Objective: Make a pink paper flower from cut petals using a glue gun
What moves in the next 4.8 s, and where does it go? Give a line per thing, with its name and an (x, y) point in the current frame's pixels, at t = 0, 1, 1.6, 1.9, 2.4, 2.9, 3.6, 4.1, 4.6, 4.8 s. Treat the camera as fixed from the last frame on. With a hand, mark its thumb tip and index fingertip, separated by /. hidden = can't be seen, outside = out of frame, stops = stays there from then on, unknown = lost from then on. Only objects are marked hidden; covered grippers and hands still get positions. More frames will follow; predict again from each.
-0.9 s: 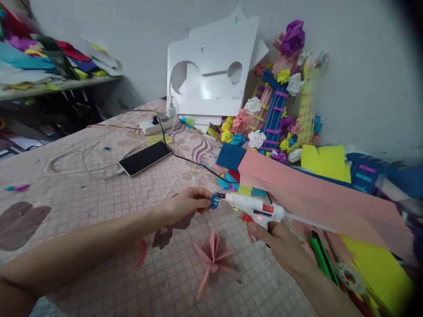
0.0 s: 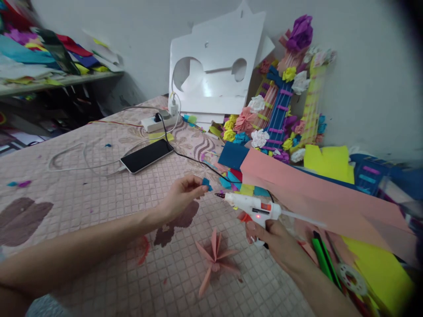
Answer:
white hot glue gun: (256, 207) (252, 224) (241, 248) (235, 251) (235, 256) (236, 257) (235, 257) (238, 260) stops
small blue paper scrap: (207, 184) (213, 209) (211, 204) (215, 219) (210, 232) (224, 229) (230, 239) (235, 248) (231, 250) (228, 245)
left hand: (210, 190)/(205, 190) (213, 205)/(218, 206) (210, 200)/(212, 198) (213, 213)/(216, 212) (209, 228)/(215, 239) (219, 223)/(227, 226) (219, 221)/(225, 231) (234, 242)/(242, 254) (234, 244)/(232, 265) (235, 249)/(225, 260)
right hand: (247, 221)/(241, 220) (242, 233)/(241, 229) (245, 249)/(236, 235) (245, 249)/(233, 233) (244, 251)/(233, 238) (243, 246)/(236, 239) (245, 244)/(236, 237) stops

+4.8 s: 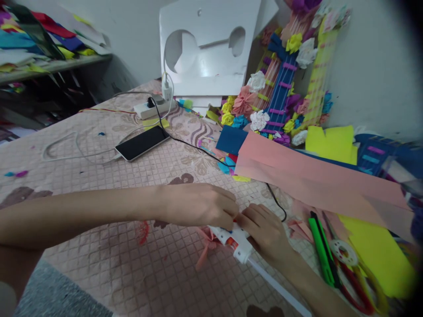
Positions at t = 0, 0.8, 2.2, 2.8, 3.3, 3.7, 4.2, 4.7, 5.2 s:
small blue paper scrap: (222, 224) (215, 209) (202, 187) (217, 218) (215, 210) (212, 212) (206, 178) (210, 207) (213, 207)
left hand: (229, 227)/(219, 237) (213, 202)/(217, 209) (202, 188)/(204, 194) (219, 212)/(217, 221) (213, 203)/(216, 211) (214, 208)/(208, 213) (201, 179)/(204, 183) (208, 202)/(212, 210) (212, 200)/(212, 206)

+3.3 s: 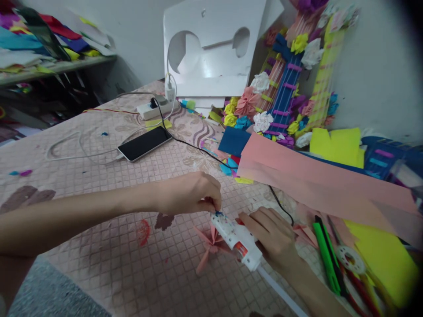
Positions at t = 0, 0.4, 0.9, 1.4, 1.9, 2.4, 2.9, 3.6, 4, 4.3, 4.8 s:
white hot glue gun: (238, 240) (235, 242) (240, 241) (238, 244) (238, 249) (249, 232) (269, 185) (276, 185) (272, 189) (273, 188) (292, 180)
small blue paper scrap: (217, 213) (215, 215) (209, 180) (212, 210) (215, 210) (201, 150) hidden hidden hidden hidden hidden
left hand: (216, 206)/(218, 214) (217, 211)/(210, 216) (204, 181)/(206, 185) (210, 204)/(215, 213) (215, 203)/(214, 210) (197, 155)/(198, 156) (188, 126)/(189, 123) (193, 141)/(188, 143) (185, 156)/(181, 155) (180, 163)/(181, 157) (176, 160)/(179, 163)
right hand: (248, 226)/(237, 218) (248, 227)/(237, 221) (248, 231)/(239, 218) (246, 229)/(239, 221) (246, 233)/(236, 225) (255, 225)/(248, 216) (258, 196)/(256, 192) (262, 197)/(263, 205) (259, 202)/(263, 211) (260, 201)/(259, 201) (271, 192)/(271, 201)

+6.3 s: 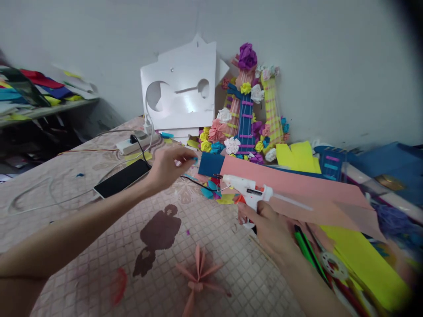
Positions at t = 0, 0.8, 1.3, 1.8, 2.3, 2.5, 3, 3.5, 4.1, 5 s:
white hot glue gun: (249, 189) (240, 190) (240, 189) (244, 188) (251, 189) (250, 189) (250, 188) (263, 188) (252, 195) (251, 196)
small light blue paper scrap: (196, 159) hidden hidden hidden (218, 186) (221, 184) (222, 182) (213, 190) (211, 188) (208, 183)
left hand: (192, 160)/(196, 157) (217, 186)/(220, 185) (221, 191)/(221, 191) (218, 182)/(221, 185) (220, 189)/(215, 188) (221, 188)/(218, 186) (219, 186)/(215, 183) (215, 191)/(207, 188) (222, 189)/(230, 190) (209, 186)/(205, 185)
right hand: (239, 202)/(244, 217) (227, 202)/(229, 209) (229, 202)/(230, 209) (232, 199)/(232, 208) (238, 202)/(238, 209) (236, 202)/(238, 209) (237, 201)/(235, 205) (245, 201)/(246, 213) (238, 205)/(235, 209) (237, 207)/(235, 213)

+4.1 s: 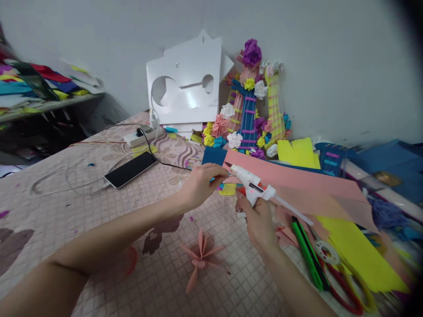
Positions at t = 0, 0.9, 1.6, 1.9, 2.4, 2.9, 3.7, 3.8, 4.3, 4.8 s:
white hot glue gun: (252, 184) (251, 185) (247, 192) (245, 196) (234, 210) (228, 215) (220, 223) (220, 223) (229, 209) (239, 199)
small light blue paper scrap: (214, 176) (212, 170) (212, 176) (212, 178) (212, 181) (212, 189) (211, 203) (211, 204) hidden hidden
left hand: (224, 177)/(232, 178) (212, 173)/(209, 172) (218, 176)/(225, 178) (221, 171)/(224, 171) (212, 177)/(216, 180) (212, 179)/(214, 180) (212, 198)/(217, 201) (212, 197)/(216, 199) (183, 153)/(185, 153) (172, 146)/(179, 143)
right hand: (239, 193)/(236, 198) (237, 195)/(236, 201) (237, 200)/(238, 203) (235, 204)/(235, 205) (233, 214)/(230, 205) (232, 217)/(228, 204) (230, 220)/(222, 209) (230, 219)/(222, 209) (234, 212)/(229, 204) (235, 206)/(235, 205)

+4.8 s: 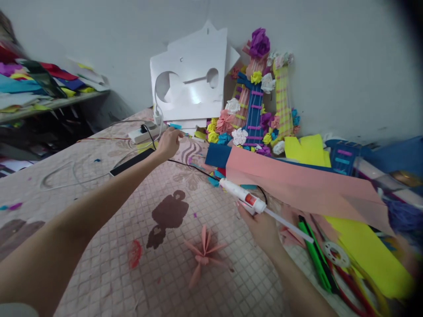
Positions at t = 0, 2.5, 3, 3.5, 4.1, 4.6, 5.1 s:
white hot glue gun: (244, 196) (250, 242) (207, 182) (191, 175) (176, 168) (176, 168) (178, 161)
left hand: (176, 142)/(183, 140) (193, 245)/(197, 244) (183, 231)/(185, 232) (183, 224)/(184, 210) (184, 233)/(184, 218) (181, 202)/(181, 199) (144, 175)/(145, 171)
right hand: (240, 204)/(239, 203) (249, 254)/(250, 252) (210, 192)/(209, 187) unknown

